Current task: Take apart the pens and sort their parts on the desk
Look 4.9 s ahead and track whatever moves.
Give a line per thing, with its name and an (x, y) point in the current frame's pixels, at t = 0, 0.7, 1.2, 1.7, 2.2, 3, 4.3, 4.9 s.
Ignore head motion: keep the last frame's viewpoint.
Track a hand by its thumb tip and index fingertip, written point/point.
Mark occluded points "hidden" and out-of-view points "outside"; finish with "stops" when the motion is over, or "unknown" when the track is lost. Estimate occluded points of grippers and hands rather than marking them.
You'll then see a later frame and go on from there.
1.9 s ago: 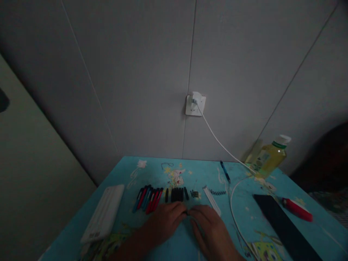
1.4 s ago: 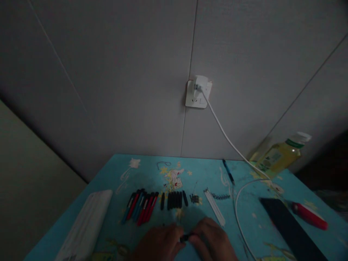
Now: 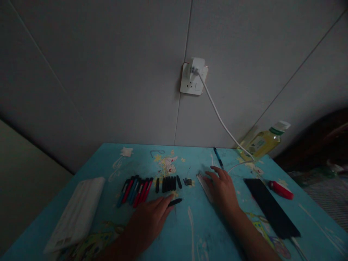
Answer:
white pen with black grip: (171, 204) (173, 204) (174, 204) (178, 206) (180, 206) (177, 207) (176, 214) (177, 216)
small metal pen tip: hidden (188, 200) (184, 202) (187, 205) (187, 205) (186, 207) hidden hidden
left hand: (171, 207)/(175, 198) (171, 209)/(173, 205) (172, 208)/(174, 203) (171, 210)/(179, 201) (171, 211)/(179, 201) (171, 208)/(177, 203) (176, 220)/(178, 213) (175, 220)/(175, 218)
right hand: (207, 178)/(206, 173) (192, 198)/(190, 197) (187, 203)/(185, 201) (188, 204)/(188, 211) (188, 209)/(185, 211) (190, 210)/(187, 211) (185, 220)/(187, 221) (183, 226)/(180, 216)

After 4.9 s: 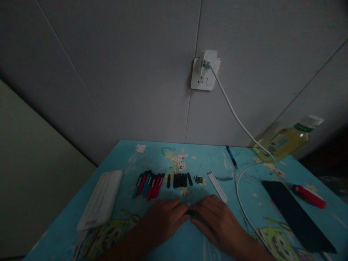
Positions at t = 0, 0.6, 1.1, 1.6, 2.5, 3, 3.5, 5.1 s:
white pen with black grip: (188, 212) (190, 215) (188, 211) (190, 215) (189, 197) (191, 213) (192, 220) (192, 220)
left hand: (186, 216)/(185, 214) (188, 218)/(186, 216) (185, 211)/(183, 213) (189, 222)/(188, 215) (180, 199)/(183, 195) (191, 222)/(198, 203) outside outside
right hand: (194, 223)/(191, 213) (193, 222)/(199, 225) (198, 218)/(192, 213) (199, 218)/(200, 226) (206, 200)/(208, 214) unknown

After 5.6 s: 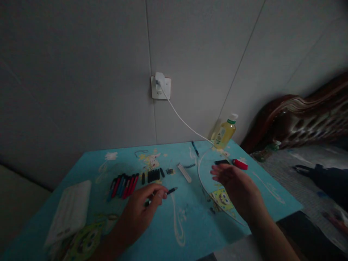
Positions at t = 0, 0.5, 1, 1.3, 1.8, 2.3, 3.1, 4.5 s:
white pen with black grip: (162, 195) (156, 198) (159, 181) (171, 166) (189, 146) (191, 147) stops
left hand: (163, 191)/(167, 194) (150, 180)/(153, 180) (154, 178)/(157, 179) (151, 178)/(155, 174) (159, 190)/(164, 184) (163, 196)/(168, 189) (158, 192)/(159, 194) (136, 180)/(134, 183)
right hand: (233, 168)/(218, 167) (163, 197)/(161, 196) (167, 185)/(163, 185) (176, 168)/(174, 169) (192, 148)/(193, 149) (194, 150)/(194, 152) (180, 177)/(174, 178) (175, 187)/(170, 189)

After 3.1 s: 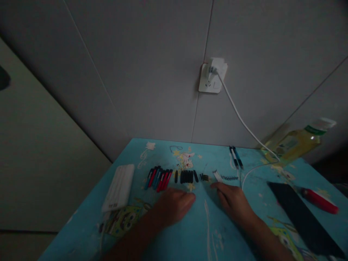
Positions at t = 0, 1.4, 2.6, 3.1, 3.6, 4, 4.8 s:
red pen barrel: (167, 180) (171, 177) (199, 201) (198, 196) (198, 196) (186, 181) (190, 196)
left hand: (192, 200)/(193, 201) (171, 177)/(169, 179) (200, 207)/(201, 201) (194, 198)/(195, 188) (197, 200)/(197, 197) (188, 188)/(192, 187) (190, 197)/(192, 191)
right hand: (219, 191)/(211, 188) (215, 203)/(208, 202) (205, 209)/(202, 201) (202, 207)/(198, 199) (204, 199)/(200, 200) (200, 166)/(197, 164) (204, 173)/(202, 172)

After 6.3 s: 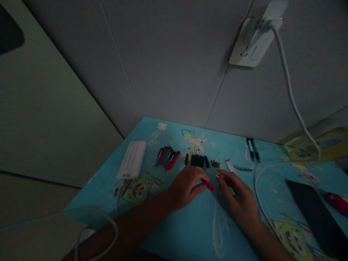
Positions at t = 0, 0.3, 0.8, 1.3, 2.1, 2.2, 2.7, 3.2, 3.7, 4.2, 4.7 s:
red pen barrel: (208, 185) (208, 188) (209, 189) (209, 187) (208, 177) (208, 177) (208, 178) (197, 168) (202, 177) (206, 178) (208, 180)
white ink refill: hidden hidden hidden hidden hidden hidden hidden (233, 169) (233, 169) (257, 177) (236, 186)
left hand: (207, 187)/(209, 181) (209, 191)/(210, 184) (209, 191)/(209, 183) (209, 190)/(209, 184) (208, 183)/(205, 178) (208, 183)/(205, 178) (207, 183)/(206, 178) (199, 172)/(200, 169) (201, 180)/(204, 175) (206, 181)/(211, 173) (209, 185)/(210, 180)
right hand: (220, 182)/(217, 171) (219, 183)/(214, 176) (217, 184)/(213, 177) (217, 184)/(213, 179) (226, 182)/(224, 177) (227, 183)/(225, 177) (226, 186)/(220, 179) (235, 176)/(234, 176) (236, 174)/(236, 177) (247, 181)/(247, 179) (230, 190)/(231, 186)

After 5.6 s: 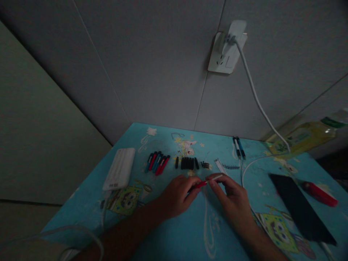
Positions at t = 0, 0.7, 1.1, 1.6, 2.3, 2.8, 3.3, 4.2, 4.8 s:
red pen barrel: (198, 186) (199, 185) (201, 188) (202, 187) (194, 197) (200, 188) (180, 176) hidden hidden
white ink refill: (214, 178) (210, 176) (208, 176) (211, 176) (213, 176) (207, 178) (192, 167) (195, 175) (196, 174)
left hand: (198, 192)/(201, 184) (200, 188)/(204, 187) (202, 190)/(206, 191) (201, 186)/(205, 191) (201, 186)/(203, 191) (203, 188)/(203, 190) (190, 173)/(190, 176) (191, 178)/(192, 182) (191, 177)/(195, 174)
right hand: (212, 183)/(209, 183) (208, 180)/(206, 184) (207, 181)/(205, 184) (209, 181)/(207, 186) (210, 179)/(207, 184) (206, 183)/(203, 189) (209, 172)/(207, 165) (213, 177)/(210, 175) (213, 178)/(210, 176)

